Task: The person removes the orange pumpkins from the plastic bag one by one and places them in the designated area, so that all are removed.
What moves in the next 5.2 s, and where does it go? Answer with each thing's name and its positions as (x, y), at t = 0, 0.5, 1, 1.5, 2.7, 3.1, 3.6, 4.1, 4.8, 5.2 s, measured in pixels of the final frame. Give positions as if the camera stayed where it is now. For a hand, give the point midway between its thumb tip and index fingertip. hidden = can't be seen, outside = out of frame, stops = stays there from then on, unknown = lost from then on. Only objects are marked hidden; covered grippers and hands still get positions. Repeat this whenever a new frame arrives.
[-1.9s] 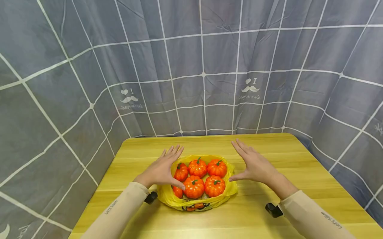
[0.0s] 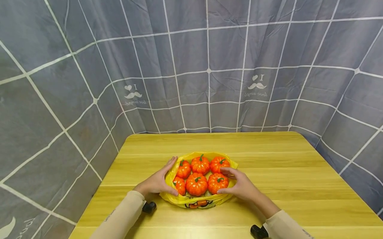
small orange pumpkin: (218, 184) (218, 184) (215, 183) (220, 172) (274, 160) (281, 164) (285, 164) stops
right hand: (216, 180) (216, 184) (213, 183) (219, 173) (274, 160) (281, 163) (285, 164) (287, 150) (260, 146) (238, 152)

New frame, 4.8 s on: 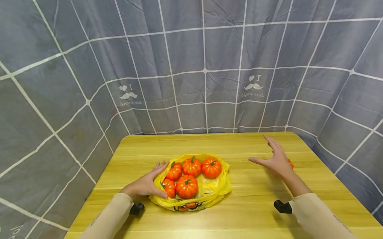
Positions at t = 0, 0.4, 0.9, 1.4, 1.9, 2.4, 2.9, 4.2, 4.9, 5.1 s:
small orange pumpkin: (211, 168) (211, 168) (211, 168) (211, 168) (210, 167) (210, 166) (215, 155) (253, 159) (262, 164) (262, 164)
right hand: (256, 147) (235, 153) (222, 160) (213, 166) (210, 167) (210, 166) (214, 156) (253, 159) (262, 167) (264, 166)

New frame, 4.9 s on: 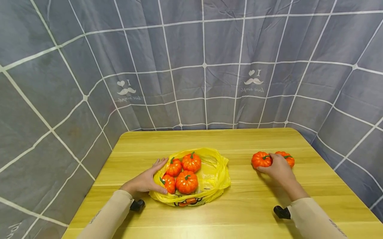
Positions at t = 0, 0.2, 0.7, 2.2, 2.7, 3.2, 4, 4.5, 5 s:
right hand: (262, 163) (263, 162) (263, 157) (225, 161) (212, 164) (196, 173) (184, 185) stops

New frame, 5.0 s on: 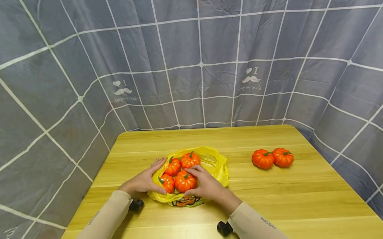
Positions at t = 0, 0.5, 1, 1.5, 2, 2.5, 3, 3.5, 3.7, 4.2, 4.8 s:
small orange pumpkin: (186, 182) (185, 176) (193, 170) (208, 163) (225, 156) (238, 157) (242, 158) stops
right hand: (181, 182) (182, 176) (190, 170) (204, 163) (221, 156) (235, 156) (240, 158) (241, 156) (240, 154) (238, 150) (220, 153)

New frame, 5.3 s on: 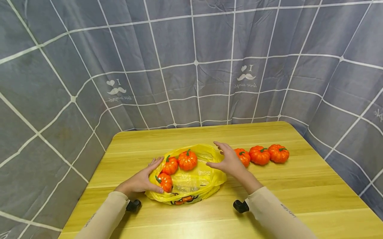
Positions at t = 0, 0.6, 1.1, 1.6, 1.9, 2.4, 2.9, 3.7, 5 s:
small orange pumpkin: (187, 161) (187, 161) (187, 161) (188, 161) (188, 161) (189, 163) (191, 160) (210, 158) (247, 170)
right hand: (208, 153) (196, 158) (189, 163) (189, 162) (188, 162) (189, 164) (191, 161) (211, 160) (250, 171)

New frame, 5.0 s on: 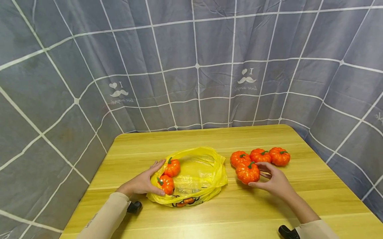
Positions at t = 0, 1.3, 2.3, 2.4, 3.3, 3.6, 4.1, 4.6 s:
small orange pumpkin: (248, 173) (284, 179) stops
right hand: (250, 174) (287, 181) (283, 162) (281, 160) (236, 164) (225, 165) (210, 167) (197, 171)

